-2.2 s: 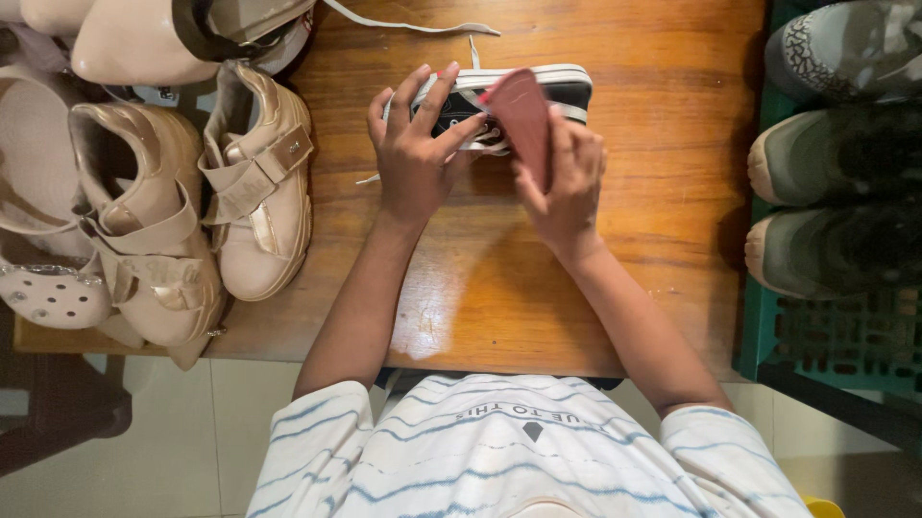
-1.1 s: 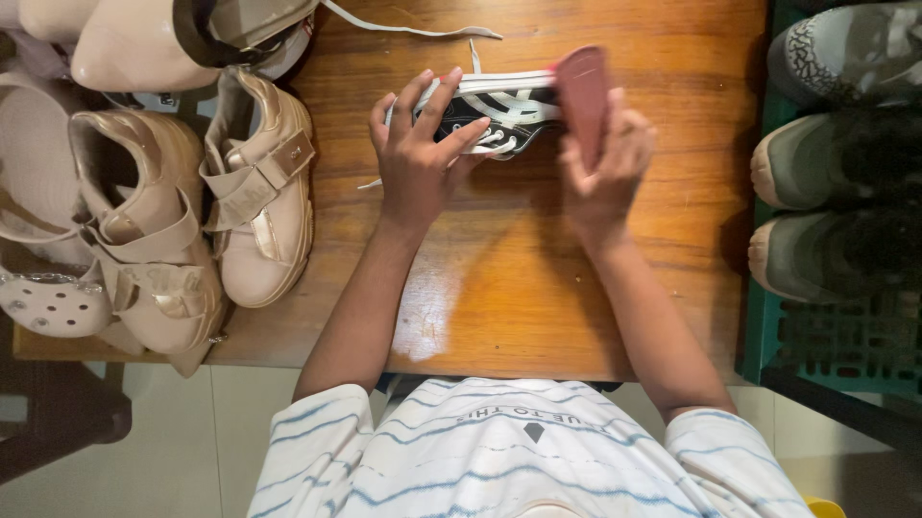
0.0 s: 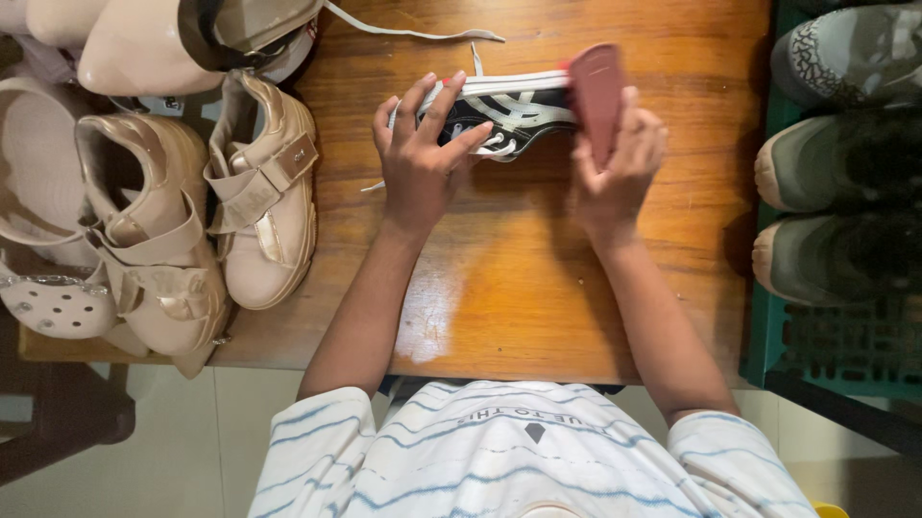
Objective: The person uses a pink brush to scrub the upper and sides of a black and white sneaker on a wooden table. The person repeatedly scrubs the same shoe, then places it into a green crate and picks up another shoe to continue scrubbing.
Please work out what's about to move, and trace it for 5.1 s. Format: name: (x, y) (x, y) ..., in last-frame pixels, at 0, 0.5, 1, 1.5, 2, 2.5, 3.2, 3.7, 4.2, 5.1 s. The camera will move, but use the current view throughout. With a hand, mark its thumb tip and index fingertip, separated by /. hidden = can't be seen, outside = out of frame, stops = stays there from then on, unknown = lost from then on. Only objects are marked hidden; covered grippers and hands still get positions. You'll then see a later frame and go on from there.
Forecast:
pink scrub brush: (596, 101) (590, 102) (524, 130) (552, 117) (588, 107) (570, 111) (601, 102) (569, 112) (523, 139) (540, 128)
left hand: (475, 141)/(486, 133) (483, 149)/(484, 127) (476, 142)/(481, 131) (490, 140)/(482, 135) (493, 142)/(469, 102) (484, 151)/(474, 98) (492, 159)/(477, 95) (496, 157)/(474, 94) (481, 149)/(476, 91) (482, 155)/(471, 92)
right hand: (575, 143)/(621, 94) (573, 142)/(620, 94) (532, 168)/(565, 113) (554, 154)/(589, 102) (568, 149)/(610, 100) (567, 149)/(605, 94) (577, 141)/(622, 91) (561, 151)/(605, 99) (536, 178)/(569, 120) (549, 167)/(576, 118)

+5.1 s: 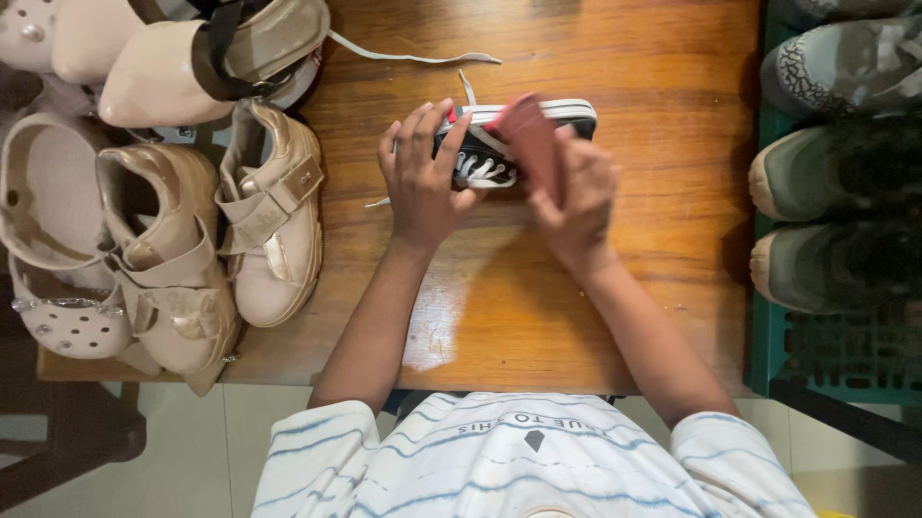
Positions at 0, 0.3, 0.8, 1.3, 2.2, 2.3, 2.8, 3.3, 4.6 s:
pink scrub brush: (533, 147) (515, 157) (543, 148) (588, 124) (592, 121) (534, 144) (518, 153) (550, 141) (583, 129)
right hand: (543, 184)/(566, 137) (531, 191)/(561, 138) (547, 180)/(575, 126) (569, 157)/(589, 115) (568, 158)/(593, 110) (538, 178)/(553, 132) (530, 187)/(535, 145) (550, 176)/(557, 133) (561, 166)/(579, 121)

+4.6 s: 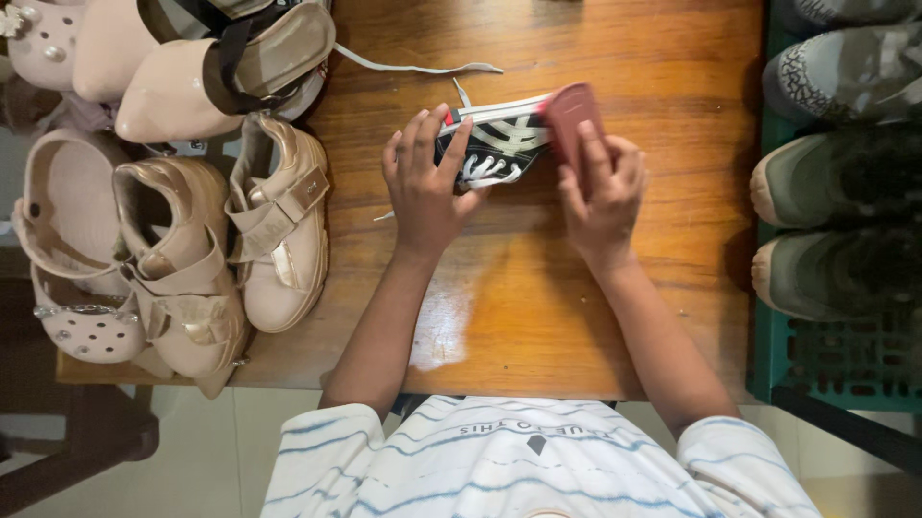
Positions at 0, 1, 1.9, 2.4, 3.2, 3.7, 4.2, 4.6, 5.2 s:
pink scrub brush: (578, 135) (513, 166) (542, 148) (579, 133) (579, 132) (533, 150) (523, 153) (522, 157) (581, 134)
left hand: (480, 181)/(465, 122) (471, 182)/(465, 123) (478, 178)/(462, 121) (482, 176)/(461, 123) (506, 191)/(462, 129) (501, 185)/(459, 125) stops
right hand: (557, 172)/(573, 128) (523, 203)/(530, 159) (541, 182)/(551, 138) (557, 167)/(576, 123) (557, 168)/(580, 124) (539, 182)/(553, 137) (531, 186)/(540, 141) (527, 191)/(537, 146) (557, 167)/(576, 123)

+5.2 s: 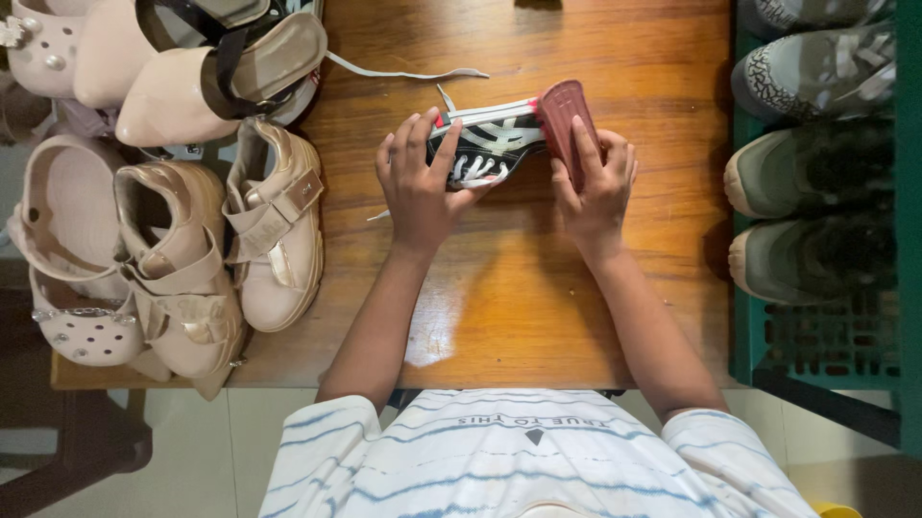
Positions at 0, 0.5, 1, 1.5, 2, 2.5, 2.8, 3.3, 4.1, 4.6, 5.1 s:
pink scrub brush: (571, 132) (541, 143) (509, 159) (548, 142) (572, 132) (529, 147) (568, 132) (534, 146) (533, 146) (507, 161) (526, 147)
left hand: (494, 182)/(454, 128) (496, 183)/(455, 126) (483, 184)/(456, 126) (478, 185)/(458, 126) (493, 182)/(457, 131) (463, 182)/(457, 127) stops
right hand: (548, 166)/(566, 122) (533, 174)/(552, 130) (524, 189)/(525, 145) (544, 181)/(552, 132) (555, 165)/(574, 119) (533, 185)/(546, 138) (548, 168)/(566, 122) (534, 186)/(544, 136) (536, 184)/(546, 134) (519, 195)/(523, 149) (534, 185)/(538, 135)

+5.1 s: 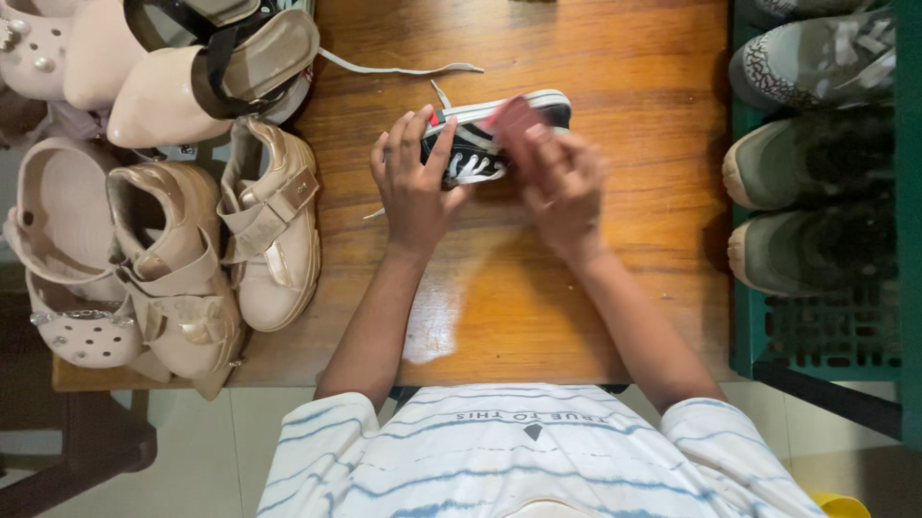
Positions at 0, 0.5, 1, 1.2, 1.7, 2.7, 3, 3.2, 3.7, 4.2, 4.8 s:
black and white sneaker: (477, 141) (477, 140) (474, 140) (479, 138) (483, 138) (496, 137) (508, 139) stops
pink scrub brush: (524, 142) (564, 128) (533, 132) (519, 143) (569, 131) (527, 146) (574, 124) (532, 147) (576, 133) (547, 142) (528, 155)
left hand: (464, 180)/(453, 121) (468, 179)/(452, 121) (468, 176)/(454, 122) (458, 181)/(455, 121) (439, 173)/(448, 106) (448, 160)/(469, 99) (467, 188)/(474, 115) (471, 189)/(474, 119) (466, 192)/(466, 126) (463, 192)/(460, 126) (466, 202)/(460, 126)
right hand: (533, 181)/(537, 130) (546, 162)/(562, 115) (533, 171)/(543, 122) (528, 188)/(529, 136) (547, 168)/(562, 122) (542, 186)/(549, 138) (560, 161)/(578, 112) (546, 179)/(550, 133) (553, 174)/(565, 129) (547, 183)/(555, 134) (540, 194)/(544, 145)

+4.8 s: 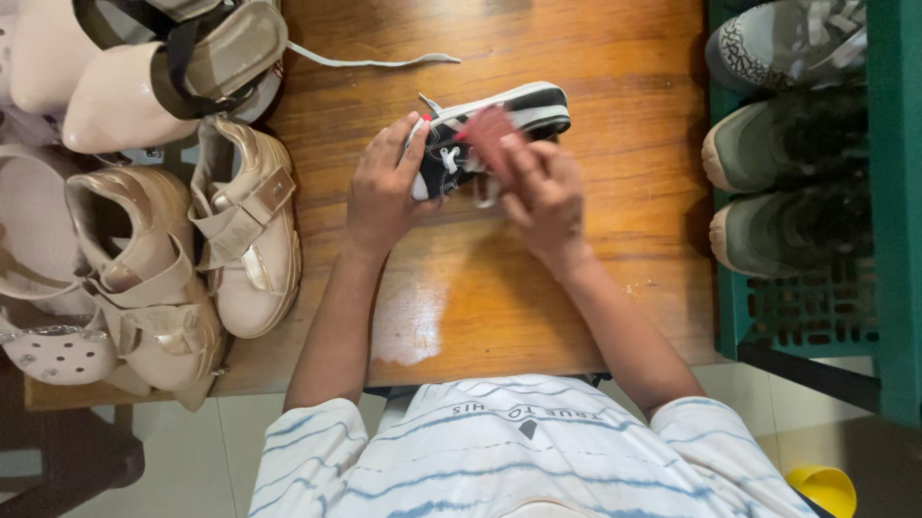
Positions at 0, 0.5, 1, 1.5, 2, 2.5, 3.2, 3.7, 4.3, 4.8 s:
black and white sneaker: (480, 138) (480, 139) (475, 135) (477, 138) (479, 137) (480, 140) (478, 140) (478, 140) (480, 136) (508, 104)
pink scrub brush: (498, 150) (541, 127) (517, 131) (481, 156) (490, 149) (534, 129) (492, 148) (546, 122) (486, 148) (630, 124)
left hand: (437, 199)/(425, 122) (441, 200)/(425, 122) (441, 196)/(424, 121) (440, 195)/(424, 121) (440, 195)/(426, 124) (439, 196)/(425, 125) (438, 195)/(426, 125) (435, 195)/(430, 125) (437, 203)/(423, 113) (465, 171)/(440, 92)
right hand: (512, 189)/(513, 139) (531, 170)/(540, 118) (521, 166)/(526, 117) (495, 192)/(496, 147) (507, 184)/(503, 142) (527, 172)/(532, 120) (508, 173)/(508, 133) (529, 159)/(539, 111) (500, 188)/(495, 138) (619, 160)/(644, 115)

